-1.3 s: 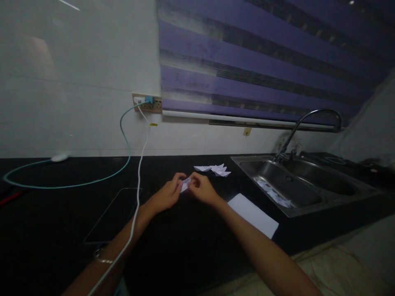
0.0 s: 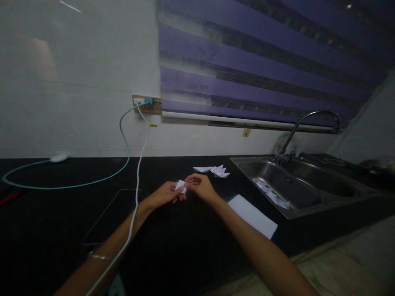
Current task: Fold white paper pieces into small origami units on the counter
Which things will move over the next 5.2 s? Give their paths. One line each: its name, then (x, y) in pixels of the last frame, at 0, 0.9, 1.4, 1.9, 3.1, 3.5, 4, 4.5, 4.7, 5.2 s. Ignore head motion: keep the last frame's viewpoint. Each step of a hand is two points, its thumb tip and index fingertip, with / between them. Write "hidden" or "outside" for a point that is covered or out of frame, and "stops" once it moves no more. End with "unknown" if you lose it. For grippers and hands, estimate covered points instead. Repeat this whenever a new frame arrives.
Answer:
small white origami boat: (181, 187) (183, 191) (184, 184) (182, 178) (177, 178) (178, 180) (182, 178) (182, 184) (182, 183) (201, 181)
left hand: (187, 186)/(185, 197) (184, 183)/(179, 198) (182, 180)/(180, 189) (176, 174)/(177, 181) (182, 176)/(182, 190) (183, 177)/(185, 193) (181, 178)/(177, 190) (182, 179)/(179, 193) (185, 184)/(181, 193) (187, 188)/(183, 195)
right hand: (185, 185)/(186, 182) (182, 184)/(183, 188) (182, 184)/(182, 185) (189, 175)/(188, 178) (188, 176)/(189, 177) (187, 179)/(187, 179) (190, 178)/(190, 178) (188, 183)/(186, 183) (187, 186)/(186, 185) (203, 181)/(201, 180)

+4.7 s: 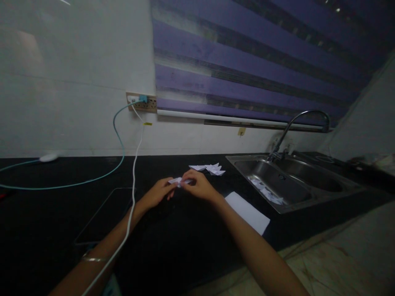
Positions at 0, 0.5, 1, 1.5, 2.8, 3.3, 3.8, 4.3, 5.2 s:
small white origami boat: (178, 181) (196, 179) (198, 175) (199, 174) hidden hidden hidden hidden hidden
white paper sheet: (247, 213) (247, 213) (247, 213) (247, 213) (176, 206) (171, 186) (173, 187) (175, 187) (177, 183)
left hand: (180, 182)/(176, 191) (182, 186)/(179, 193) (183, 189)/(179, 196) (182, 189)/(177, 197) (178, 185)/(185, 193) (181, 179)/(178, 177) (181, 180)/(180, 182) stops
right hand: (182, 184)/(181, 183) (198, 179)/(197, 178) (201, 174)/(199, 176) (206, 168)/(206, 169) (176, 188)/(171, 181) (182, 177)/(182, 180) (183, 176)/(185, 181) (183, 176)/(187, 183) (183, 177)/(188, 184)

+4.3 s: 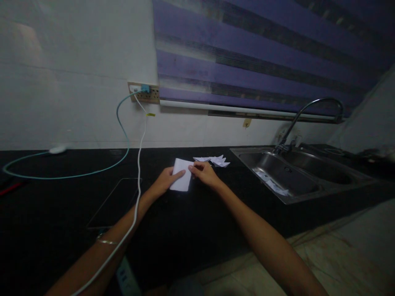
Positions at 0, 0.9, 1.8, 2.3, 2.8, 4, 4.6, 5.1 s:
white paper sheet: (181, 175) (183, 171) (186, 177) (184, 179) (188, 176) (187, 174) (185, 174) (190, 177)
left hand: (187, 171)/(186, 174) (186, 170)/(184, 175) (185, 172)/(185, 180) (180, 165)/(180, 178) (182, 171)/(185, 169) (189, 175)/(186, 183) (189, 178)/(186, 176) (188, 172)/(186, 184)
right hand: (188, 166)/(192, 174) (188, 167)/(193, 175) (191, 172)/(197, 178) (190, 174)/(195, 180) (192, 170)/(196, 176) (193, 168)/(189, 160) (194, 170)/(187, 164) (188, 173)/(189, 171)

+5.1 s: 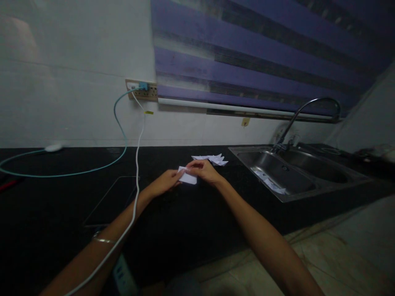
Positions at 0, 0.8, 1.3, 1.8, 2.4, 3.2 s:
white paper sheet: (188, 175) (188, 178) (190, 180) (184, 168) (181, 177) (183, 183)
left hand: (186, 171)/(184, 182) (185, 171)/(186, 180) (186, 175)/(184, 184) (180, 166)/(181, 173) (179, 173)/(179, 175) (183, 175)/(179, 185)
right hand: (186, 171)/(187, 169) (185, 169)/(185, 172) (186, 169)/(185, 170) (188, 167)/(188, 169) (185, 177)/(183, 177) (186, 182)/(185, 184)

